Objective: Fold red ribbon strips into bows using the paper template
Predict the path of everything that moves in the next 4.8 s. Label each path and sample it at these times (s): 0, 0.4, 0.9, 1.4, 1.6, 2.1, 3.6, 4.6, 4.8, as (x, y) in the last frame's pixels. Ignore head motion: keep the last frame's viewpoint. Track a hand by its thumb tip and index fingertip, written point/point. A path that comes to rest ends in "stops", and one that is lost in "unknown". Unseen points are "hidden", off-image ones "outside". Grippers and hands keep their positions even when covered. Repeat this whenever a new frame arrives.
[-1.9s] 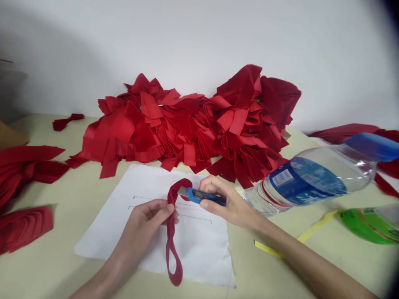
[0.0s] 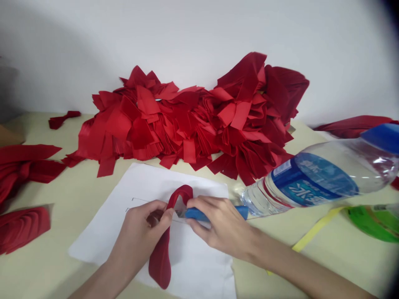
red ribbon bow: (168, 218) (170, 219) (170, 212) (158, 201) (167, 208) (184, 228) (180, 230) (187, 237) (187, 229)
blue utility knife: (211, 214) (215, 218) (227, 201) (219, 203) (227, 195) (232, 204) stops
left hand: (174, 211)/(173, 218) (176, 212)/(173, 226) (177, 203)/(175, 218) (159, 187)/(161, 199) (171, 196)/(174, 209) (186, 221)/(187, 219) (187, 225)/(173, 220) (186, 242)/(185, 233) (183, 236)/(187, 234)
right hand: (191, 219)/(188, 210) (192, 219)/(192, 214) (202, 196)/(201, 188) (202, 201)/(198, 194) (206, 189)/(204, 178) (191, 207)/(190, 214) (187, 226)/(187, 238) (194, 231)/(190, 232) (195, 223)/(191, 226)

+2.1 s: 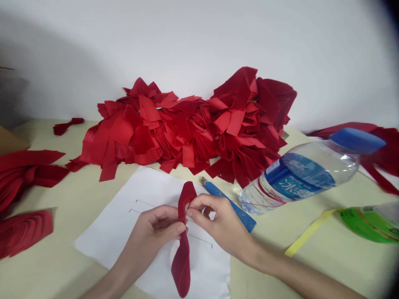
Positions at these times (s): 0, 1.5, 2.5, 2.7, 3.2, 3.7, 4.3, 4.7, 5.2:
red ribbon bow: (183, 229) (179, 229) (186, 238) (186, 230) (183, 230) (183, 228) (184, 207) (184, 211) (178, 209)
left hand: (185, 223)/(186, 220) (186, 224)/(172, 221) (185, 243)/(184, 234) (182, 237)/(186, 235) (185, 237)/(184, 237) (180, 235)/(180, 233) (158, 205)/(159, 204) (154, 215)/(156, 209) (145, 211)/(151, 205)
right hand: (190, 209)/(189, 216) (186, 224)/(186, 236) (193, 232)/(189, 233) (194, 224)/(190, 227) (190, 231)/(185, 232) (193, 230)/(184, 207) (208, 202)/(208, 199) (209, 206)/(211, 200) (215, 200)/(215, 194)

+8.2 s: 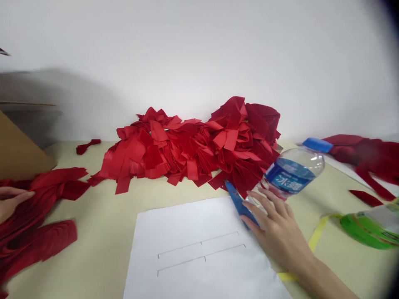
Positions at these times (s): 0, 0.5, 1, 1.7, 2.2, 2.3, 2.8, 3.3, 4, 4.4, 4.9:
blue utility knife: (241, 205) (238, 193) stops
red ribbon strip: hidden hidden (192, 215) (232, 214) (234, 210) (233, 208) (200, 225) (198, 218) (197, 203) stops
right hand: (246, 213)/(243, 206) (243, 243)/(232, 226) (193, 235)/(182, 220) (280, 210)/(280, 220) unknown

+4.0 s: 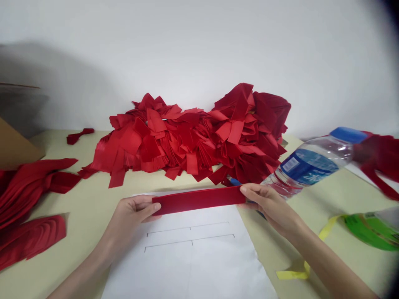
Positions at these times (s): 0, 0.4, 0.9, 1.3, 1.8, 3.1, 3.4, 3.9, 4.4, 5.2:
red ribbon strip: (197, 199) (196, 201) (197, 201) (197, 201) (197, 203) (192, 229) (201, 229) (199, 229) (195, 231) (193, 230)
left hand: (162, 204)/(158, 209) (162, 203)/(157, 207) (163, 204)/(158, 206) (162, 203)/(158, 206) (161, 203)/(155, 212) (133, 193)/(130, 213) (180, 225)/(185, 223) (186, 221)/(191, 221) (186, 222)/(192, 222) (188, 222)/(195, 232)

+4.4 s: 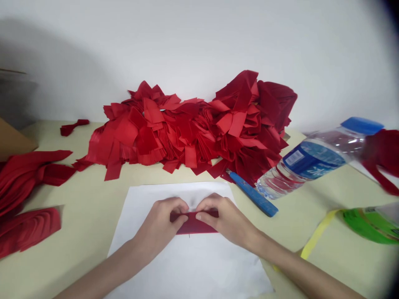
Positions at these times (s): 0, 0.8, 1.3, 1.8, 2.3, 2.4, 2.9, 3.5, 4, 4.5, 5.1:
left hand: (184, 215)/(190, 216) (186, 215)/(193, 225) (184, 208)/(191, 224) (185, 212)/(191, 221) (189, 212)/(192, 222) (189, 212)/(192, 222) (187, 212)/(194, 220) (186, 206)/(193, 220) (187, 212)/(194, 221) (188, 211)/(194, 223) (179, 210)/(197, 220)
right hand: (199, 213)/(195, 216) (196, 223)/(192, 228) (196, 238)/(194, 244) (199, 220)/(194, 221) (198, 215)/(192, 217) (198, 214)/(192, 214) (195, 236)/(197, 237) (196, 233)/(199, 237) (198, 231)/(194, 235) (200, 237)/(197, 236) (197, 235)/(197, 236)

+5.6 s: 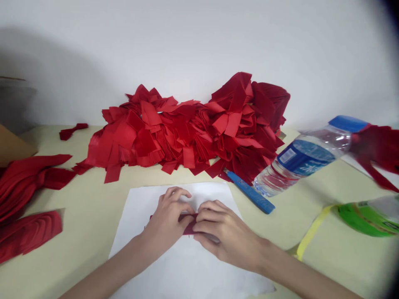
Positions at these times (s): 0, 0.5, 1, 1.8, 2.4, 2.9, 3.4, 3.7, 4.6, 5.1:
red ribbon strip: (190, 225) (191, 225) (192, 226) (197, 195) (192, 221) (192, 220) (191, 220) (191, 220) (190, 218) (188, 216)
left hand: (188, 211)/(195, 221) (188, 213)/(195, 222) (188, 213)/(194, 217) (178, 207)/(184, 208) (185, 219)/(191, 234) (182, 211)/(188, 224) (182, 212)/(187, 224) (183, 214)/(188, 224) (183, 221)/(184, 233) (186, 214)/(185, 221)
right hand: (197, 230)/(192, 231) (199, 215)/(198, 218) (201, 218)/(198, 222) (216, 196)/(211, 194) (197, 223)/(196, 229) (197, 216)/(196, 219) (195, 216)/(195, 217) (195, 215)/(196, 221) (194, 224)/(197, 224) (191, 215)/(197, 216)

